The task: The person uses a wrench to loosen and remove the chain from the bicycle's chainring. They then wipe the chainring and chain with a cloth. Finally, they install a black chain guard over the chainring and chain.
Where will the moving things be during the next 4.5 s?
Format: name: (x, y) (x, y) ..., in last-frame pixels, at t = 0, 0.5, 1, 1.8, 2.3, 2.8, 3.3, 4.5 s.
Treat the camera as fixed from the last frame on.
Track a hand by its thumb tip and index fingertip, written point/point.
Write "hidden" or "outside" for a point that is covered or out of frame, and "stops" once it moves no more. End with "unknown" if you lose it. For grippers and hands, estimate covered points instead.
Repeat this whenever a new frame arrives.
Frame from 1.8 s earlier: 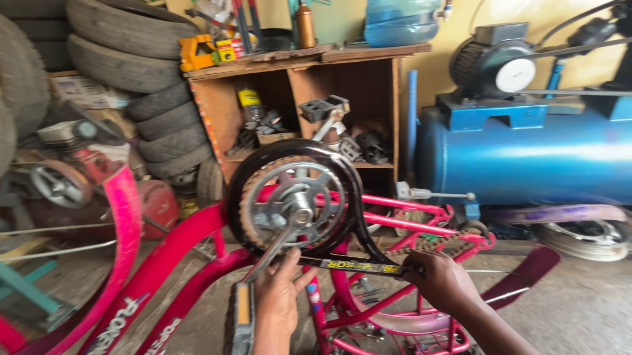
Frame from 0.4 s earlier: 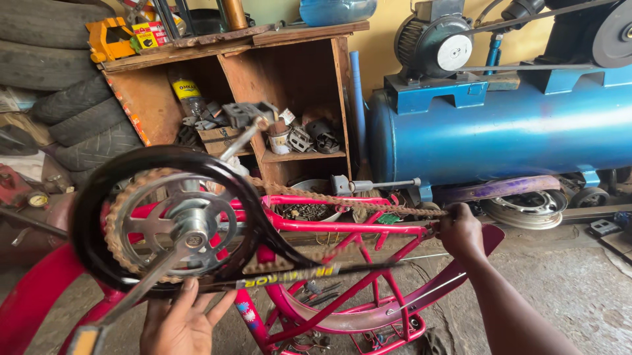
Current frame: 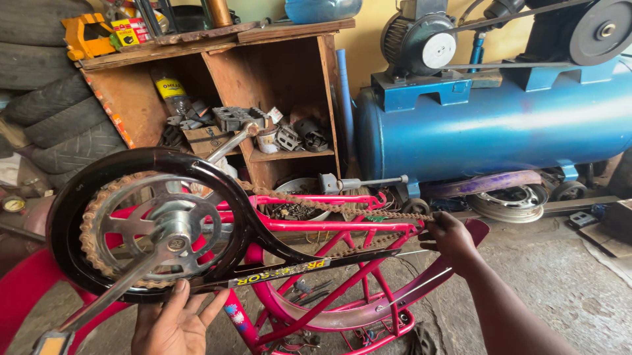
black chain guard: (251, 237) (252, 236) (259, 233) (265, 222) (273, 219) (277, 217) (270, 218) (255, 227)
rusty bicycle chain: (321, 205) (324, 205) (320, 215) (320, 215) (320, 215) (320, 215) (328, 213) (309, 220)
left hand: (184, 284)/(169, 253) (184, 284)/(171, 259) (188, 285)/(165, 258) (183, 279)/(176, 262) (171, 292)/(164, 263) (177, 294)/(170, 270) (176, 291)/(167, 266) (190, 294)/(175, 269)
right hand: (429, 224)/(425, 218) (426, 236)/(421, 233) (413, 263)/(420, 270) (368, 241)/(376, 240) (373, 239)/(379, 235) (373, 235)/(375, 234) (378, 214)/(389, 219) (146, 146)/(151, 147)

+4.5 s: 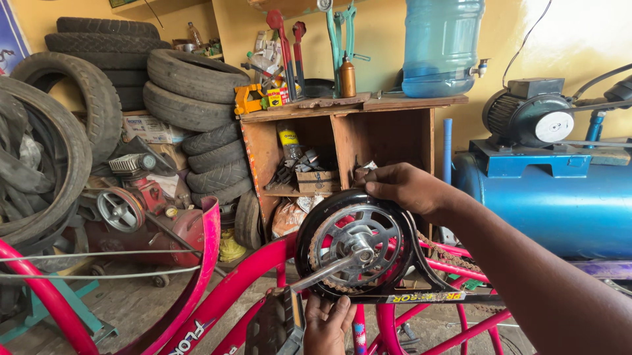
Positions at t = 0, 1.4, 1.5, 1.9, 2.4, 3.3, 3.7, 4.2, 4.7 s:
black chain guard: (413, 256) (412, 259) (413, 258) (413, 256) (411, 259) (412, 262) (401, 261) (396, 258) (401, 256)
right hand: (366, 189)/(357, 189) (406, 172)/(392, 183) (412, 192)/(401, 200) (440, 251)/(447, 237) (444, 277)/(449, 254) (512, 311)/(510, 313) (488, 310)/(488, 305) (482, 304)/(484, 300) (484, 303)/(477, 301)

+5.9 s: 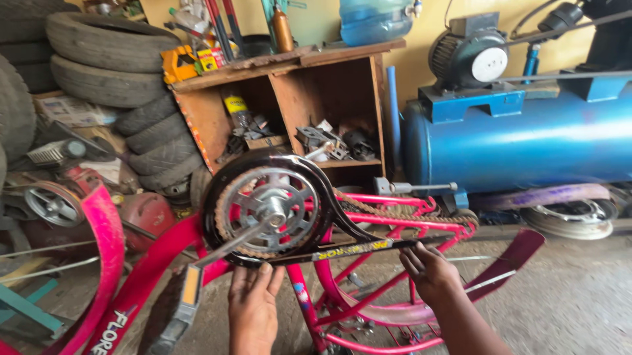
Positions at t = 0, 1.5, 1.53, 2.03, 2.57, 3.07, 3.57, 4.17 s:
left hand: (266, 268)/(251, 246) (272, 269)/(261, 248) (273, 268)/(261, 247) (285, 266)/(254, 247) (283, 259)/(255, 242) (275, 254)/(246, 235) (278, 255)/(262, 237) (281, 261)/(269, 242)
right hand: (421, 246)/(422, 242) (424, 242)/(420, 244) (424, 242)/(420, 244) (430, 246)/(423, 245) (452, 320)/(454, 324) outside/(378, 354) (376, 345)/(374, 334) (386, 251)/(396, 235)

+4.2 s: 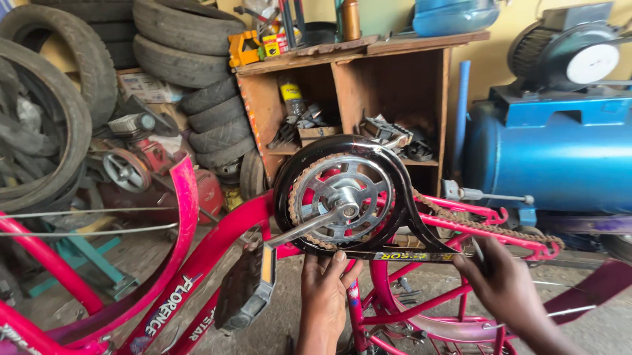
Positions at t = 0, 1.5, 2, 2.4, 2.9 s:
small slim metal tool: (478, 250) (466, 250) (460, 249) (463, 252) (467, 249)
right hand: (455, 263)/(468, 248) (445, 263)/(460, 262) (439, 259)/(453, 254) (445, 262)/(455, 253) (448, 261)/(459, 255)

